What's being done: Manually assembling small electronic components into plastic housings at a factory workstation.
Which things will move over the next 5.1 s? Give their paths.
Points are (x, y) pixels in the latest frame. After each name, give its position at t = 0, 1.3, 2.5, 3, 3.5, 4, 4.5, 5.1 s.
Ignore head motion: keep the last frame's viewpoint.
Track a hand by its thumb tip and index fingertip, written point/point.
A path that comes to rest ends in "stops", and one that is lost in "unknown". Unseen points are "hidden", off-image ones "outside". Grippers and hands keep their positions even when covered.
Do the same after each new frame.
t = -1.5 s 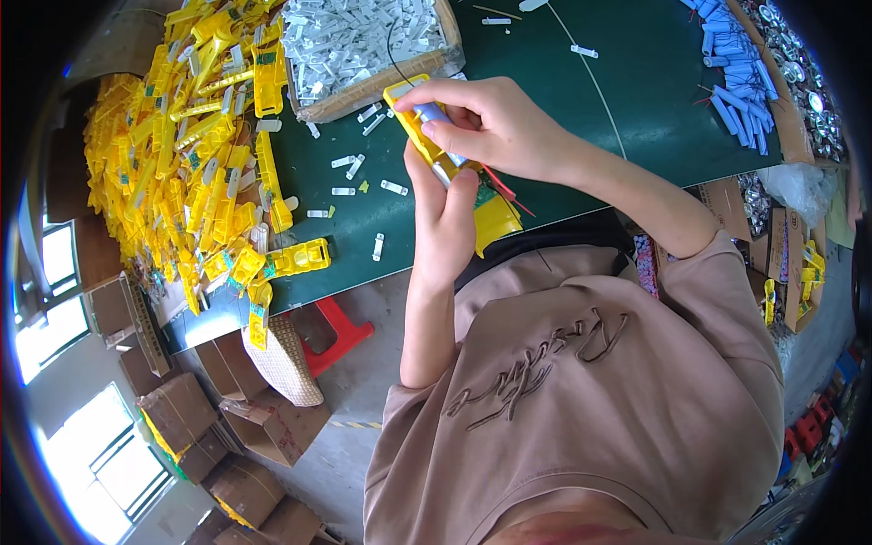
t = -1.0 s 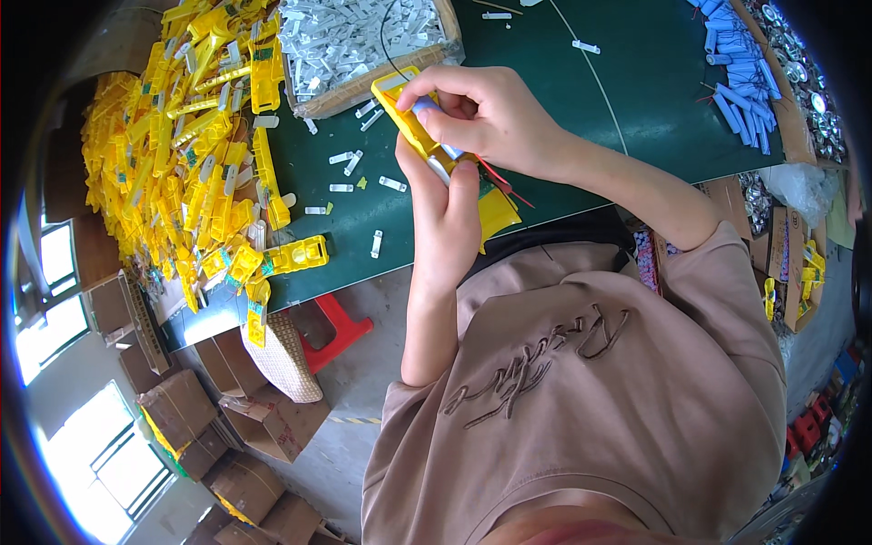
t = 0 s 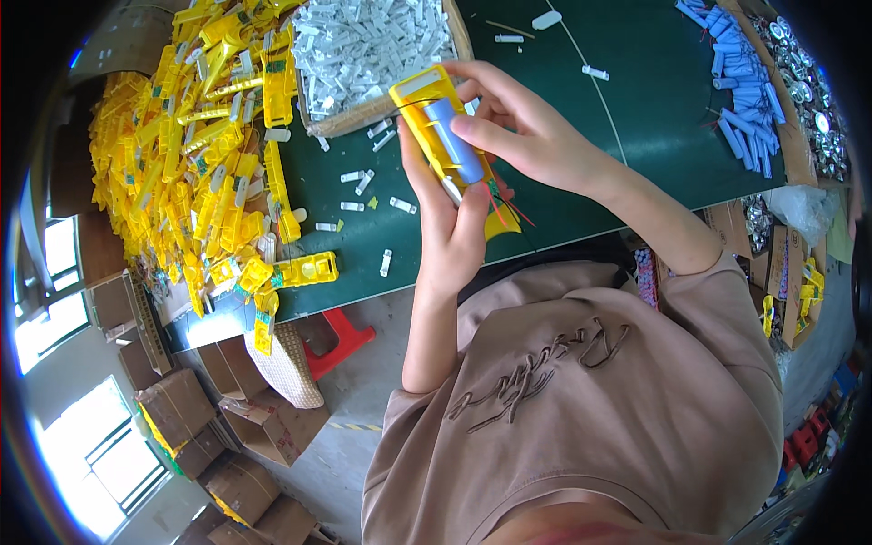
yellow plastic housing with circuit board: hidden (184, 85) (229, 126) (246, 71) (338, 60) (386, 138) (396, 94) (340, 81)
white wired light module: hidden hidden (448, 45) hidden (301, 42) hidden hidden hidden
left hand: (473, 185)/(419, 123) (132, 123)/(149, 111) (191, 139)/(231, 101) (179, 87)/(241, 14) (340, 101)/(331, 67) (310, 137)/(396, 95) (331, 86)/(382, 55) (325, 107)/(315, 66)
right hand: (456, 141)/(438, 78) outside (426, 72)/(408, 55) unknown

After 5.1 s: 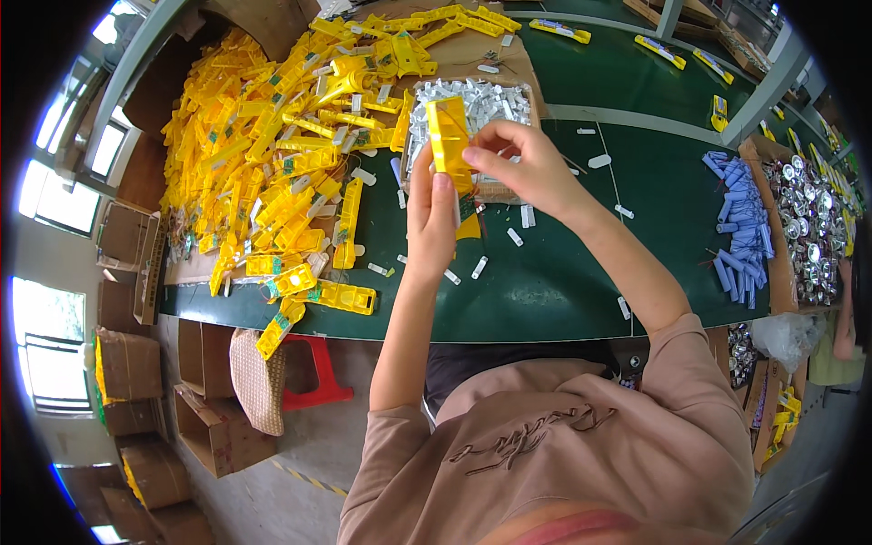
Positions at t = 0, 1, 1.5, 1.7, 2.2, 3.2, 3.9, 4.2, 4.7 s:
yellow plastic housing with circuit board: (452, 157) (413, 173) (438, 194) (450, 196) (438, 197) (454, 204) (471, 203) (448, 204) (427, 197)
left hand: (438, 170)/(437, 136) (396, 183)/(395, 157) (406, 199)/(428, 169) (422, 205)/(437, 175) (435, 211)/(432, 173) (435, 214)/(446, 183) (458, 220)/(445, 188) (439, 218)/(424, 189) (417, 213)/(412, 189)
right hand: (471, 147)/(472, 143) (427, 172)/(435, 174) (450, 183)/(433, 187) (445, 179)/(433, 179) (477, 188)/(469, 172) (466, 179)/(446, 176) (465, 183)/(451, 158) (480, 203)/(476, 188) (452, 227)/(462, 227)

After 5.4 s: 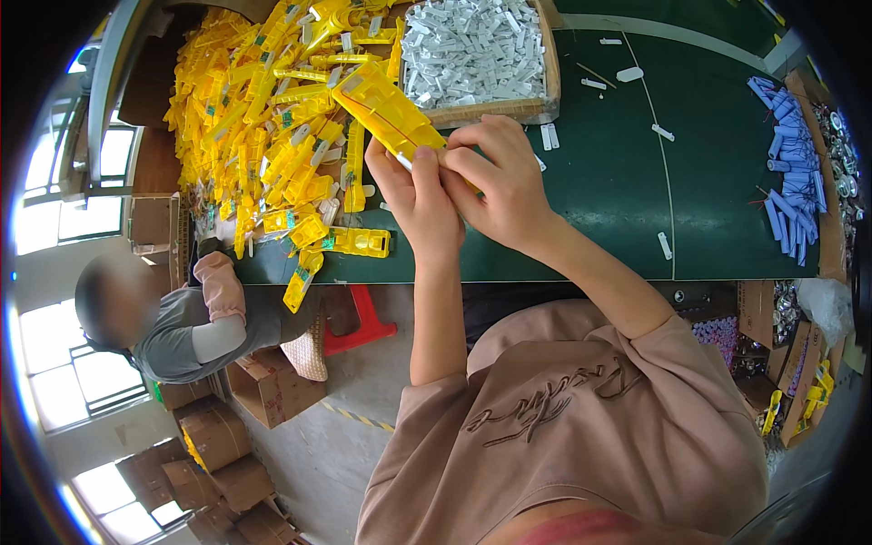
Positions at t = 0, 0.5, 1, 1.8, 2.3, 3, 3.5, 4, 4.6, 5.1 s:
yellow plastic housing with circuit board: (401, 125) (421, 140) (427, 147) (438, 153) (480, 166) (490, 167) (488, 163) (495, 170) (537, 190) (567, 168)
small white plastic clip: hidden hidden hidden (460, 54) (531, 131) (518, 100) (477, 99) (481, 102) (539, 126) (574, 105)
left hand: (420, 147)/(394, 122) (436, 164)/(411, 129) (442, 169)/(421, 136) (455, 188)/(432, 145) (501, 227)/(464, 160) (510, 216)/(476, 160) (506, 209)/(475, 155) (506, 212)/(485, 156) (537, 215)/(535, 170) (561, 191)/(567, 151)
right hand: (447, 171)/(452, 162) (483, 52)/(475, 49) (475, 69)/(468, 60) (484, 65)/(470, 56) (546, 134)/(526, 127) (542, 96)/(535, 86) (497, 99)/(506, 101) (501, 100)/(524, 113) (592, 112)/(594, 109) (756, 215)/(762, 208)

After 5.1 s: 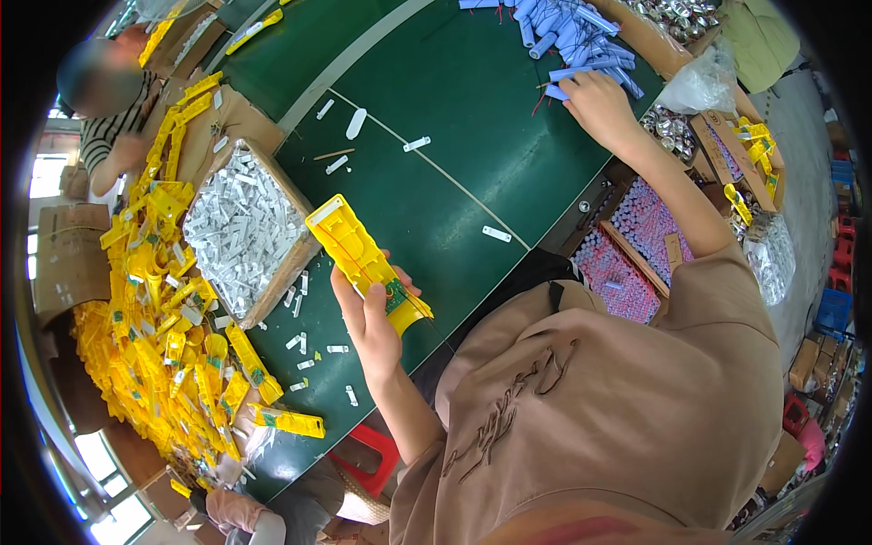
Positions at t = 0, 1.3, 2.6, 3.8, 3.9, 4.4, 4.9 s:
yellow plastic housing with circuit board: (365, 263) (345, 278) (309, 300) (321, 292) (321, 293) (329, 294) (335, 298)
small white plastic clip: (326, 211) (295, 241) (248, 278) (270, 258) (270, 259) (275, 256) (275, 267)
blue cylindrical battery: (561, 94) (328, 267) (353, 271) (307, 296) (307, 292) (309, 288) (313, 282)
left hand: (375, 287)/(355, 248) (370, 295)/(329, 270) (329, 312)/(293, 291) (343, 301)/(320, 284) (342, 301)/(319, 284) (352, 303)/(319, 277) (350, 300)/(323, 275)
right hand: (567, 99)/(566, 88) (336, 281)/(316, 262) (355, 314)/(351, 302) (307, 317)/(278, 289) (307, 308)/(278, 284) (305, 292)/(282, 284) (305, 292)/(296, 282)

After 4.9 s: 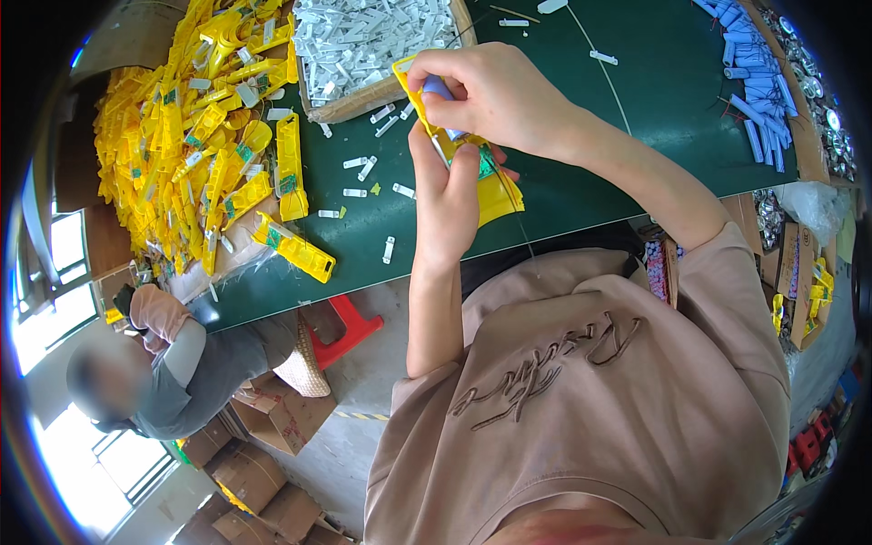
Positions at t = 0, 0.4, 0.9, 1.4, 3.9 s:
yellow plastic housing with circuit board: (451, 134) (445, 127) (441, 126) (466, 63) hidden
small white plastic clip: (406, 65) (411, 59) (406, 61) (432, 8) hidden
blue cylindrical battery: (444, 101) (443, 104) (440, 111) (464, 50) hidden
left hand: (470, 143)/(451, 104) (465, 139)/(456, 112) (465, 150)/(438, 112) (486, 92)/(452, 48) (247, 127)/(240, 145)
right hand: (430, 105)/(423, 91) (431, 106)/(422, 86) (439, 89)/(413, 43) (467, 50)/outside (398, 63)/(393, 70)

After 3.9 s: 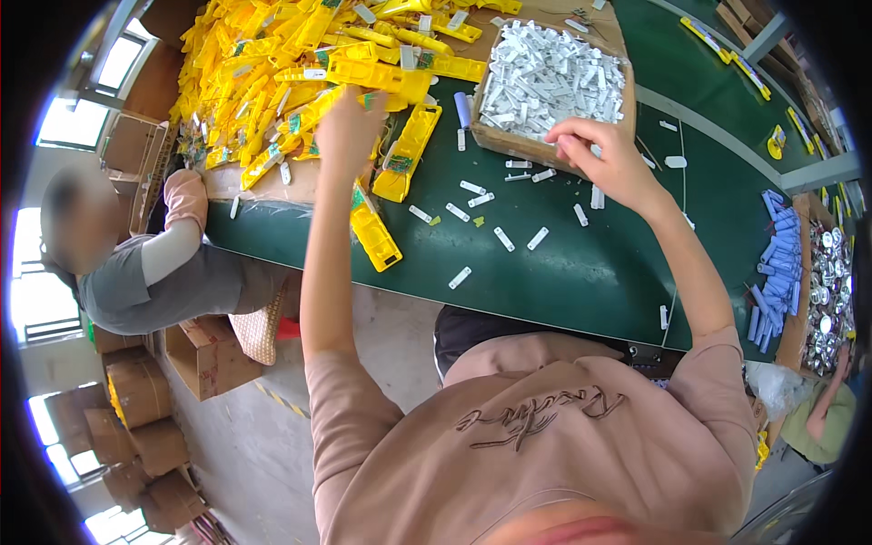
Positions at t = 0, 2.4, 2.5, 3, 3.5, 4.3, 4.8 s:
yellow plastic housing with circuit board: (377, 78) (580, 195) (583, 199) (599, 255) (600, 247) (576, 191) (563, 197)
white wired light module: hidden (642, 198) (640, 197) (646, 227) hidden hidden hidden
left hand: (388, 88)/(362, 98) (565, 224)/(565, 185) (569, 229)/(569, 186) (575, 238)/(586, 245) (563, 239)/(587, 240) (553, 199)/(560, 167) (535, 197)/(552, 174)
right hand: (562, 139)/(550, 139) (655, 161)/(625, 184) (655, 164)/(626, 188) (655, 223)/(632, 190) (625, 258)/(626, 198) (589, 222)/(597, 217) (588, 197)/(588, 200)

